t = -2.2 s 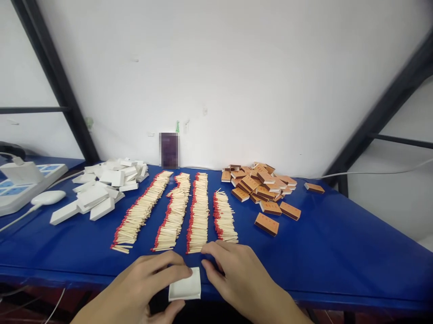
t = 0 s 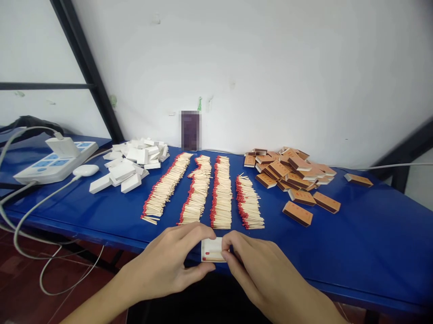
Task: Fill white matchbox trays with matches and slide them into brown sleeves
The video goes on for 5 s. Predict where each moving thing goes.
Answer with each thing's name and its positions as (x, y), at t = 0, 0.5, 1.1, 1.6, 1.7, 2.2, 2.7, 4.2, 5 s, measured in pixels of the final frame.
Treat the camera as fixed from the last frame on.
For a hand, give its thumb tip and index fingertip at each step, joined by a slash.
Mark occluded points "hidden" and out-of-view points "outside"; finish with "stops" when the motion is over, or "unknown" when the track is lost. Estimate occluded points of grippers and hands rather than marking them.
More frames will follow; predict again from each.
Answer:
red-tipped match: hidden hidden (222, 231) (222, 232) (222, 232) (220, 234) (222, 237) (217, 258) hidden
red-tipped match: hidden hidden hidden hidden hidden hidden hidden (224, 233) (221, 251)
left hand: (207, 260)/(216, 245) (204, 260)/(213, 250) (206, 262)/(217, 253) (205, 266)/(217, 256) (206, 266)/(216, 256) (205, 264)/(218, 253) (205, 264)/(219, 250) (207, 267)/(217, 250) (210, 264)/(215, 239)
right hand: (229, 253)/(228, 264) (236, 230)/(232, 237) (235, 231)/(230, 237) (235, 231)/(228, 234) (233, 232)/(225, 232) (234, 235)/(224, 235) (233, 234)/(225, 236) (235, 234)/(230, 239) (231, 252)/(230, 261)

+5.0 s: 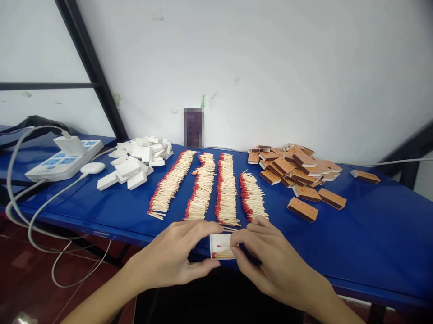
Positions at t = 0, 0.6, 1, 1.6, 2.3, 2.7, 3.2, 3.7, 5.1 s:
red-tipped match: hidden (228, 228) (228, 230) (225, 259) hidden hidden hidden hidden hidden
red-tipped match: hidden hidden hidden (227, 228) (234, 225) (222, 247) hidden hidden hidden
left hand: (215, 257)/(220, 234) (210, 254)/(221, 246) (210, 256)/(223, 247) (213, 263)/(223, 251) (209, 250)/(211, 242) (211, 254)/(221, 243) (212, 260)/(220, 250) (212, 259)/(222, 244) (213, 258)/(224, 238)
right hand: (236, 246)/(235, 255) (242, 231)/(235, 236) (239, 231)/(233, 233) (237, 230)/(236, 235) (244, 224)/(245, 234) (235, 246)/(233, 251) (240, 231)/(234, 230) (239, 229)/(237, 238) (242, 222)/(237, 227)

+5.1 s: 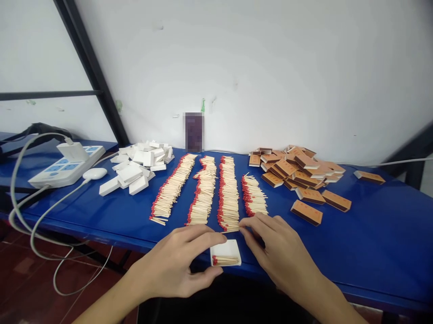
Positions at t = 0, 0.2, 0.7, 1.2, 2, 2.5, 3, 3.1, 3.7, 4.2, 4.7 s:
red-tipped match: (231, 231) (231, 249) hidden hidden hidden hidden hidden hidden hidden hidden hidden
red-tipped match: hidden hidden (229, 232) (229, 232) (229, 237) (228, 239) (222, 252) (222, 251) hidden hidden hidden
left hand: (216, 264)/(227, 244) (216, 263)/(225, 240) (217, 263)/(223, 252) (217, 264)/(225, 254) (218, 264)/(221, 257) (217, 267)/(215, 257) (215, 260)/(216, 248) (216, 261)/(218, 247) (218, 264)/(220, 255) (218, 261)/(220, 255) (216, 260)/(225, 224)
right hand: (245, 227)/(241, 231) (241, 249)/(238, 256) (243, 233)/(236, 238) (244, 232)/(234, 235) (241, 235)/(238, 241) (241, 236)/(239, 245) (236, 252)/(234, 264) (236, 251)/(233, 262) (245, 232)/(238, 235) (243, 233)/(240, 238) (243, 231)/(243, 239)

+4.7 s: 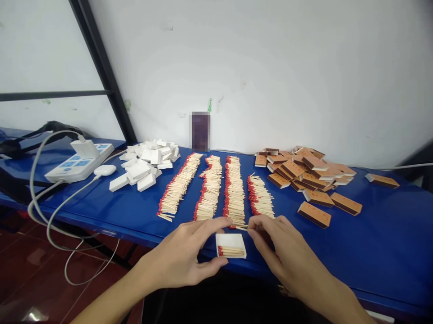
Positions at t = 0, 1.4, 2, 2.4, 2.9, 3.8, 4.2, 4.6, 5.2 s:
red-tipped match: hidden (236, 225) (230, 247) hidden hidden hidden hidden hidden hidden
red-tipped match: hidden hidden hidden hidden (235, 227) (236, 234) (238, 230) (231, 245) hidden
left hand: (221, 257)/(232, 222) (221, 258)/(233, 228) (221, 257)/(233, 232) (224, 257)/(229, 251) (225, 260)/(228, 252) (224, 260)/(229, 254) (222, 259)/(221, 249) (222, 258)/(227, 249) (223, 258)/(229, 253)
right hand: (249, 230)/(249, 238) (248, 231)/(244, 238) (243, 249)/(238, 257) (254, 230)/(247, 232) (250, 231)/(243, 234) (249, 233)/(246, 239) (251, 229)/(250, 238) (244, 245)/(241, 249) (248, 234)/(245, 239)

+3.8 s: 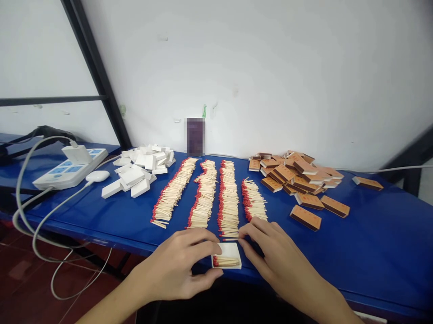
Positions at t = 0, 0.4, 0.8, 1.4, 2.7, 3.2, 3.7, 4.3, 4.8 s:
red-tipped match: (231, 239) (232, 235) (226, 251) hidden hidden hidden hidden hidden hidden
red-tipped match: hidden hidden hidden hidden hidden (228, 236) (231, 239) (230, 251) hidden
left hand: (218, 267)/(223, 260) (216, 266)/(215, 256) (216, 265)/(221, 255) (217, 265)/(223, 259) (217, 269)/(224, 258) (217, 270)/(224, 258) (218, 268)/(223, 258) (212, 266)/(216, 250) (215, 268)/(222, 251)
right hand: (243, 238)/(240, 245) (245, 234)/(244, 243) (237, 251)/(235, 255) (242, 239)/(239, 244) (241, 241)/(236, 247) (242, 238)/(237, 244) (241, 239)/(236, 246) (240, 247)/(238, 258) (244, 243)/(242, 254)

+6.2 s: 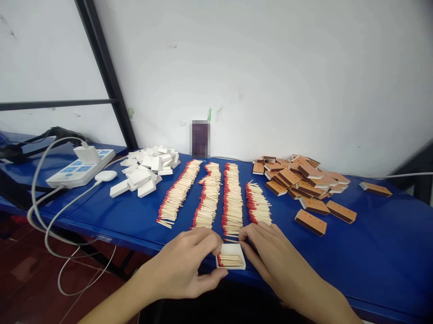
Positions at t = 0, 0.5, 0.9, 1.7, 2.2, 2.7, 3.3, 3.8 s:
red-tipped match: (232, 240) (231, 252) hidden hidden hidden hidden hidden hidden
red-tipped match: hidden hidden (236, 235) (234, 233) (233, 248) hidden hidden hidden
red-tipped match: hidden hidden hidden hidden hidden (234, 233) (237, 237) (231, 252)
left hand: (220, 268)/(216, 259) (219, 267)/(228, 242) (220, 267)/(231, 241) (221, 268)/(232, 240) (221, 266)/(232, 234) (221, 267)/(232, 239) stops
right hand: (245, 240)/(243, 249) (243, 251)/(242, 262) (245, 241)/(240, 246) (246, 243)/(243, 248) (243, 245)/(243, 254) (246, 237)/(240, 240) (248, 236)/(246, 246) (247, 243)/(239, 245)

